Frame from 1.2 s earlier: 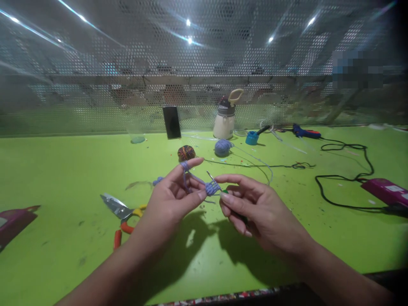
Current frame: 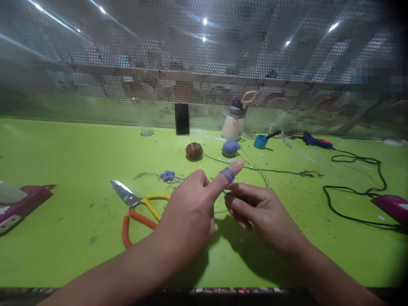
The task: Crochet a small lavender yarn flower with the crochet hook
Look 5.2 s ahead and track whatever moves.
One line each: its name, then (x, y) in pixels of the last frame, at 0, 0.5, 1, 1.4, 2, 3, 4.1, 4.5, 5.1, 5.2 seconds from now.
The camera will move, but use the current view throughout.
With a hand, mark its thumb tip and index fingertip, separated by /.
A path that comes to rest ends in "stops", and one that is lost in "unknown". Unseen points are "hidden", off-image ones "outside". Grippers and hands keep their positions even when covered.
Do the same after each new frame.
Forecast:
green-handled crochet hook: (229, 190) (234, 185) (234, 191) (231, 194) (237, 204) hidden (242, 200) (243, 200) (225, 189) (226, 188)
lavender crochet piece in progress: (220, 188) (227, 184) (224, 186) (217, 187) (230, 204) (220, 197) (220, 195) (219, 193) (219, 180) (220, 180)
left hand: (208, 195)/(237, 165) (226, 184)/(222, 166) (223, 187)/(223, 168) (219, 183)/(225, 167) (229, 197)/(240, 181) (219, 191)/(222, 188) (221, 190)/(223, 178) (223, 193)/(223, 166) (213, 182)/(222, 158) (217, 181)/(214, 156)
right hand: (224, 197)/(215, 188) (234, 191)/(228, 173) (234, 196)/(226, 177) (234, 205)/(223, 190) (242, 214)/(234, 200) (255, 213)/(225, 198) (254, 212)/(224, 196) (248, 212)/(222, 194) (225, 198)/(216, 182) (225, 197)/(217, 180)

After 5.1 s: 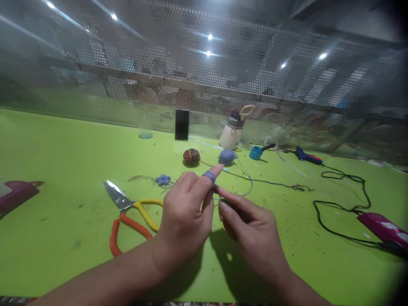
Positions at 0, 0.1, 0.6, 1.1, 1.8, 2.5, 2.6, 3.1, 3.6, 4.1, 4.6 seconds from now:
green-handled crochet hook: (221, 197) (221, 197) hidden hidden (231, 207) (231, 203) (232, 204) (227, 204) (229, 206) (227, 205) (228, 210)
lavender crochet piece in progress: (215, 188) (216, 188) (210, 196) (210, 197) (217, 200) (221, 199) (221, 199) (217, 196) (220, 201) (218, 200) (218, 208)
left hand: (209, 190)/(219, 167) (213, 189)/(212, 164) (213, 195)/(212, 165) (212, 194)/(214, 178) (214, 201)/(204, 203) (218, 201)/(219, 181) (216, 196)/(220, 179) (223, 199)/(203, 153) (226, 203)/(204, 154) (225, 200)/(207, 164) (223, 210)/(209, 155)
right hand: (220, 207)/(212, 190) (220, 206)/(213, 188) (236, 212)/(212, 195) (240, 215)/(214, 197) (232, 217)/(220, 200) (232, 210)/(222, 194) (232, 210)/(222, 194) (226, 210)/(216, 196) (228, 212)/(218, 197) (226, 211)/(216, 197) (226, 217)/(215, 204)

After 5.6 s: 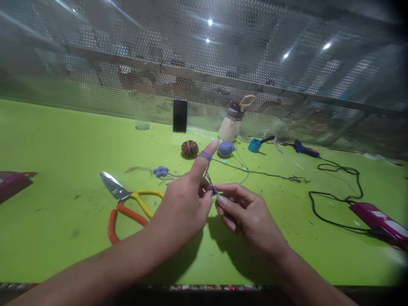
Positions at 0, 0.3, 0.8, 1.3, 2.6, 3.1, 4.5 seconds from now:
green-handled crochet hook: (217, 194) (219, 191) (222, 192) (226, 195) (239, 204) (237, 205) (227, 192)
lavender crochet piece in progress: (214, 191) (216, 194) (218, 194) (220, 196) (217, 197) (217, 198) (223, 191)
left hand: (209, 190)/(212, 144) (221, 195)/(205, 151) (223, 193)/(207, 153) (223, 196)/(209, 157) (221, 195)/(204, 148) (222, 194)/(213, 154) (224, 192)/(210, 154)
right hand: (216, 197)/(211, 191) (220, 198)/(217, 192) (223, 199)/(218, 187) (226, 203)/(221, 193) (235, 209)/(227, 202) (233, 211)/(226, 205) (226, 200)/(217, 182)

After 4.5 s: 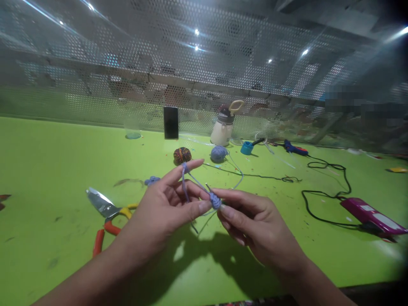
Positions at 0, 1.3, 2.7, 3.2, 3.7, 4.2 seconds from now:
green-handled crochet hook: (220, 202) (215, 197) (212, 193) (212, 195) (213, 190) (209, 190)
lavender crochet piece in progress: (215, 201) (209, 198) (206, 194) (206, 195) (208, 191) (203, 191)
left hand: (216, 204)/(201, 162) (211, 194)/(206, 170) (211, 195)/(201, 172) (211, 201)/(203, 173) (207, 191)/(205, 172) (207, 195)/(199, 168)
right hand: (219, 211)/(210, 192) (215, 204)/(205, 185) (211, 198)/(199, 187) (211, 200)/(199, 188) (211, 196)/(200, 183) (208, 195)/(198, 183)

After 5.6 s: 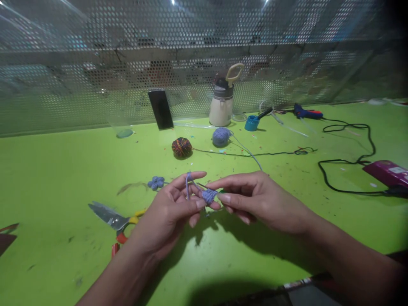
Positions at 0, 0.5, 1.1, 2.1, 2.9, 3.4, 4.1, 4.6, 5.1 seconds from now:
green-handled crochet hook: (218, 193) (222, 194) (223, 196) (222, 195) (224, 197) (224, 195) (223, 199) (215, 192) (224, 201)
lavender crochet piece in progress: (209, 196) (213, 198) (212, 198) (214, 199) (216, 199) (214, 197) (215, 202) (210, 191) (212, 205)
left hand: (215, 200)/(206, 173) (218, 204)/(208, 173) (219, 208)/(204, 168) (220, 206)/(204, 169) (216, 204)/(204, 169) (214, 195)/(203, 169) (221, 202)/(209, 172) (211, 195)/(200, 162) (217, 206)/(204, 167)
right hand: (215, 200)/(201, 189) (222, 200)/(205, 189) (221, 202)/(206, 191) (224, 202)/(206, 191) (224, 201)/(207, 191) (224, 200)/(206, 190) (222, 207)/(205, 196) (213, 197)/(205, 185) (221, 208)/(206, 183)

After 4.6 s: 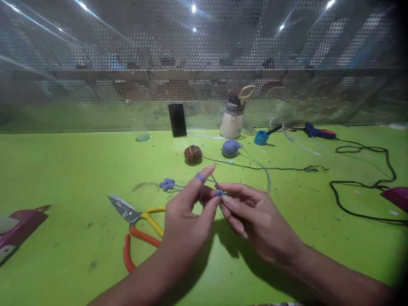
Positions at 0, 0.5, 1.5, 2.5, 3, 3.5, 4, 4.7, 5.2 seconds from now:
green-handled crochet hook: (224, 195) (232, 204) (248, 209) (243, 209) (244, 211) (246, 219) (244, 214) stops
lavender crochet piece in progress: (219, 194) (221, 205) (219, 216) (219, 218) (217, 217) (220, 229) (219, 223) (220, 222) (220, 217)
left hand: (219, 197)/(212, 167) (225, 204)/(216, 170) (219, 213)/(224, 180) (218, 216)/(226, 185) (216, 213)/(227, 183) (218, 224)/(236, 196) (219, 220)/(226, 196) (222, 221)/(229, 179) (224, 218)/(221, 171)
right hand: (222, 198)/(214, 188) (229, 209)/(215, 186) (248, 214)/(235, 205) (253, 214)/(235, 213) (260, 214)/(236, 210) (259, 221)/(242, 221) (245, 223)/(236, 217) (256, 218)/(238, 216) (258, 215)/(236, 212)

